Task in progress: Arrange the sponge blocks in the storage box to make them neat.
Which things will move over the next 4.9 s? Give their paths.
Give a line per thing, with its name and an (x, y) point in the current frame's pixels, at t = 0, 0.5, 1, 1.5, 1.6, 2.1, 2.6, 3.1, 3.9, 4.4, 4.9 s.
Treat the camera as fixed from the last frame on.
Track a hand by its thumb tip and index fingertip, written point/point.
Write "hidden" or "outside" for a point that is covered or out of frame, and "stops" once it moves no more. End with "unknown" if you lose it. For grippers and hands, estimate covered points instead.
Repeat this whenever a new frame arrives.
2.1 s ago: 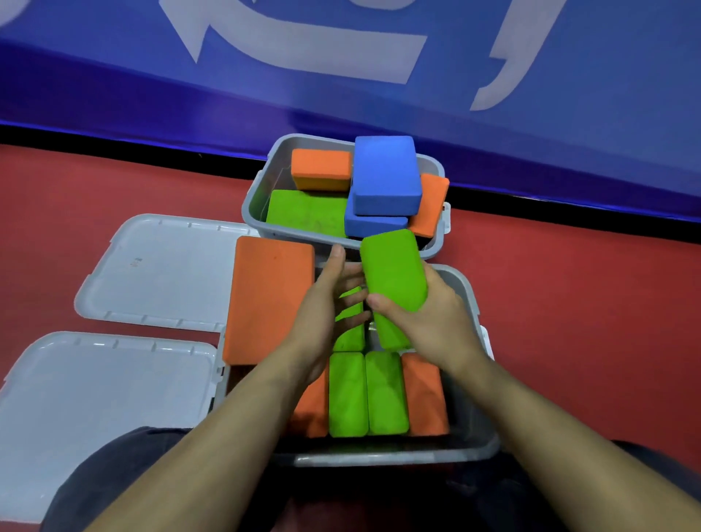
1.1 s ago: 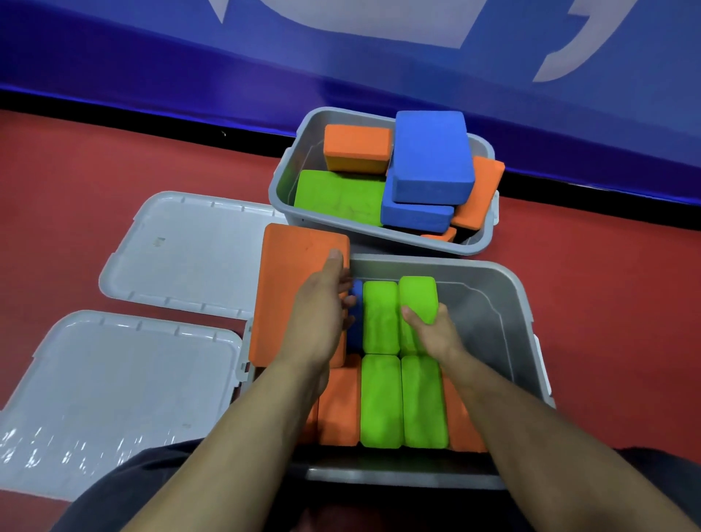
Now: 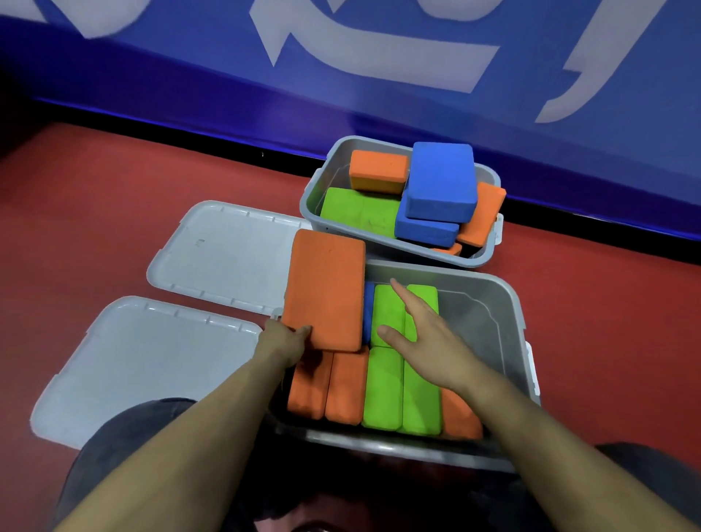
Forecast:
orange sponge block: (325, 290) (339, 300) (404, 292) (470, 303) (480, 314) (466, 307) (452, 315) outside stops
gray plastic storage box: (403, 362) (403, 362) (403, 362) (403, 362) (403, 362) (403, 362) (403, 362) (403, 362) (395, 357) (608, 401) (659, 418)
left hand: (309, 325)/(285, 330) (343, 326)/(314, 338) (403, 291)/(372, 312) (447, 283)/(435, 288) (453, 302)/(420, 283) (434, 337)/(409, 297) (430, 331)/(408, 295) (401, 356)/(385, 316) (325, 325)/(278, 328) (485, 355)/(479, 344) (435, 299)/(438, 295)
right hand: (380, 327)/(394, 278) (373, 339)/(381, 289) (383, 373)/(396, 281) (447, 316)/(487, 274) (457, 308)/(499, 282) (450, 277)/(472, 289) (441, 303)/(468, 307) (418, 323)/(436, 301) (498, 379)/(505, 353) (498, 341)/(496, 319) (505, 370)/(507, 346)

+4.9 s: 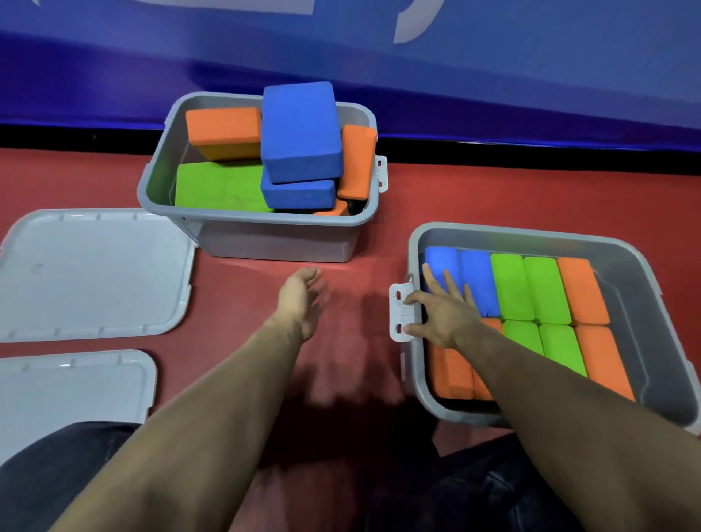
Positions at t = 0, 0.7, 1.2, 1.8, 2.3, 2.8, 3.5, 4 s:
gray plastic storage box: (550, 327) (529, 308) stops
gray plastic storage box: (263, 176) (263, 176) (260, 270) (274, 339) stops
orange sponge block: (225, 133) (225, 133) (225, 133) (225, 133) (248, 302) (186, 271) (169, 262) (168, 256)
green sponge block: (222, 186) (222, 186) (222, 186) (222, 186) (222, 186) (222, 186) (245, 373) (233, 378)
blue sponge block: (301, 131) (301, 131) (313, 236) (319, 309) (317, 308) (311, 310) (297, 302) (297, 302)
left hand: (317, 273)/(323, 266) (273, 212)/(275, 223) (261, 311)/(304, 328) (275, 387)/(325, 447) (225, 346)/(204, 286) (131, 294)/(83, 285) (76, 279)/(29, 289) (71, 268)/(24, 276)
right hand: (404, 329)/(405, 301) (349, 248)/(360, 219) (314, 254)/(338, 222) (270, 337)/(289, 267) (237, 318)/(263, 247) (206, 324)/(229, 262) (185, 373)/(205, 320) (168, 386)/(200, 334)

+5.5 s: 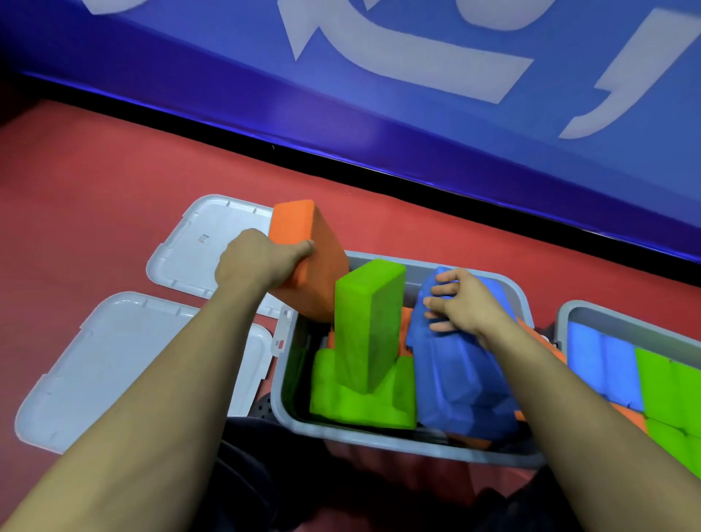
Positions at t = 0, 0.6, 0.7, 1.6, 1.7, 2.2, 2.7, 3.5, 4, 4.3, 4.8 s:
orange sponge block: (309, 259) (336, 273) (335, 272) (334, 291) (333, 289) (367, 304) (366, 295) (381, 284) (375, 277) (399, 257) (424, 247)
green sponge block: (369, 324) (381, 315) (381, 315) (386, 322) (385, 318) (401, 328) (400, 320) (414, 313) (420, 320) (410, 329) (410, 329)
green sponge block: (364, 395) (364, 395) (364, 395) (364, 395) (364, 395) (364, 395) (363, 398) (360, 398) (352, 388) (344, 368) (304, 313)
left hand: (309, 242)/(269, 257) (352, 259)/(303, 267) (353, 259)/(303, 265) (346, 277)/(303, 281) (346, 274)/(303, 274) (351, 301)/(361, 286) (338, 376)/(328, 374) (363, 366)/(344, 381) (339, 342)/(335, 361) (354, 326)/(320, 337) (324, 281)/(282, 288)
right hand: (425, 302)/(434, 285) (372, 302)/(388, 291) (368, 306)/(386, 285) (377, 286)/(396, 268) (383, 281)/(396, 262) (383, 258)/(392, 249) (359, 296)/(375, 264) (353, 288)/(388, 252) (379, 278)/(389, 239) (403, 260)/(419, 227) (438, 247)/(462, 222)

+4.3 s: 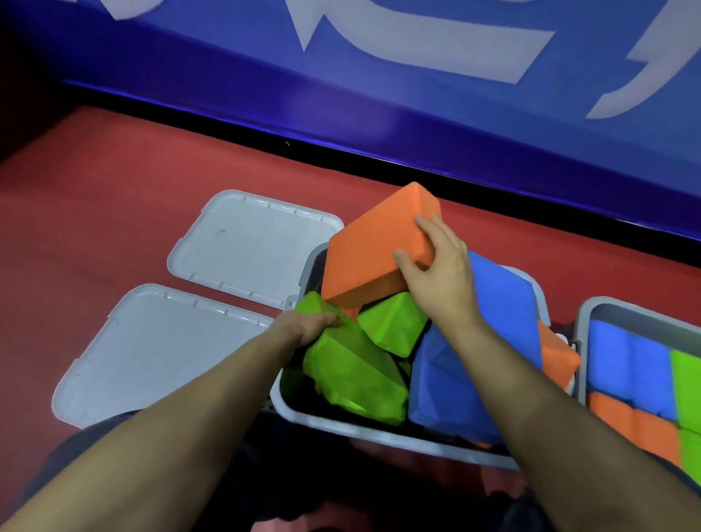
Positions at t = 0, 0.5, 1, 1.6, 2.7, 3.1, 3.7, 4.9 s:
orange sponge block: (380, 248) (397, 238) (411, 265) (568, 346) (700, 368) stops
green sponge block: (350, 362) (306, 312) (290, 287) (312, 231) (570, 272) (569, 268) (582, 258) (586, 262)
left hand: (350, 320)/(319, 331) (316, 273)/(276, 281) (312, 239)/(266, 239) (337, 200)/(272, 181) (530, 242)/(476, 254) (539, 232)/(485, 254) (430, 233)/(405, 253) (551, 263)/(500, 237)
right hand: (398, 252)/(416, 218) (433, 238)/(460, 211) (468, 246)/(490, 220) (561, 332)/(589, 315) (633, 304)/(686, 315) (560, 289)/(580, 263) (506, 276)/(557, 233) (644, 246)/(628, 277)

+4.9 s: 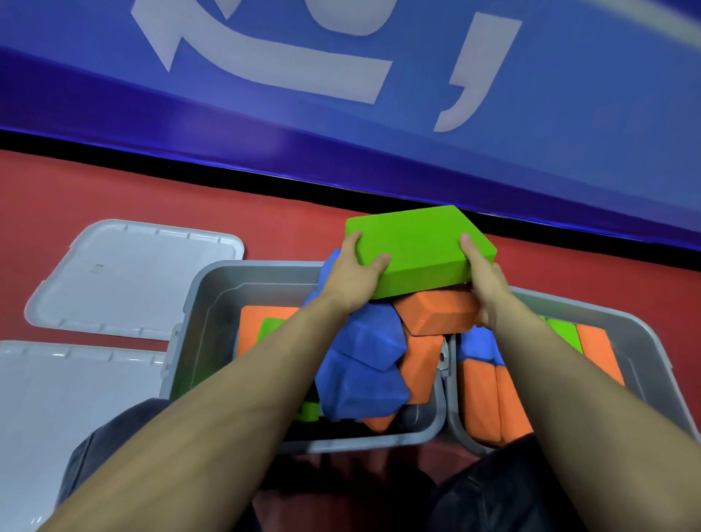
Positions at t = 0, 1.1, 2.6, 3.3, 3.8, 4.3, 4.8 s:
green sponge block: (418, 250) (421, 266) (379, 277) (371, 391) (405, 396) (414, 392) (428, 370)
left hand: (394, 255)/(359, 238) (394, 231)/(371, 236) (323, 253)/(324, 244) (379, 357)/(363, 304) (405, 392)/(399, 299) (420, 385)/(403, 305) (258, 321)/(239, 304)
right hand: (460, 232)/(465, 258) (467, 259)/(475, 282) (438, 296)/(447, 250) (378, 370)/(387, 297) (403, 396)/(394, 315) (422, 384)/(406, 308) (278, 361)/(280, 305)

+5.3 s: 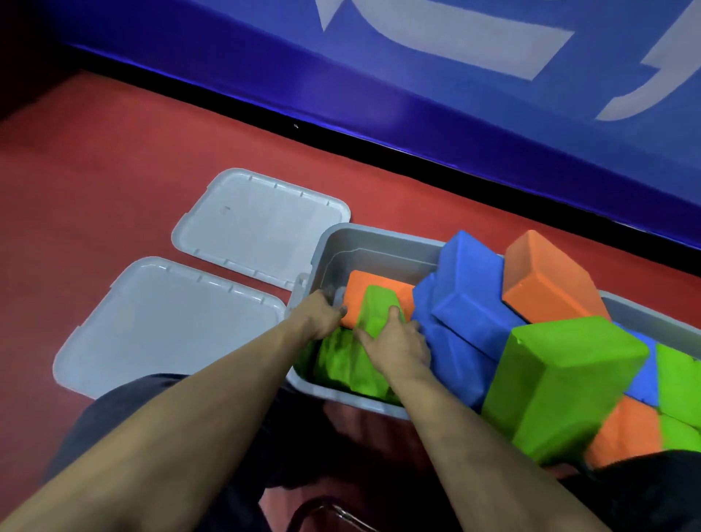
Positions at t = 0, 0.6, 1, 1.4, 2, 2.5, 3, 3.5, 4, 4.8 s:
green sponge block: (376, 335) (365, 199) (357, 207) (360, 208) (373, 217) (377, 216) (402, 202) (411, 208) (397, 223) (400, 221)
green sponge block: (345, 360) (370, 360) (365, 357) (367, 362) (371, 356) (371, 356) (371, 356) (371, 356) (368, 355) (374, 348)
left hand: (344, 305)/(334, 312) (354, 321)/(332, 319) (365, 350)/(314, 346) (364, 346)/(325, 360) (370, 324)/(336, 317) (374, 297)/(345, 306) (392, 285)/(368, 264) (369, 312)/(334, 264) (368, 345)/(320, 342) (396, 334)/(350, 326)
right hand: (356, 329)/(394, 310) (368, 233)/(405, 214) (362, 245)/(392, 225) (362, 247)/(392, 227) (376, 253)/(406, 234) (382, 252)/(411, 237) (402, 241)/(435, 232) (412, 246)/(444, 238) (401, 263)/(431, 251) (393, 254)/(427, 241)

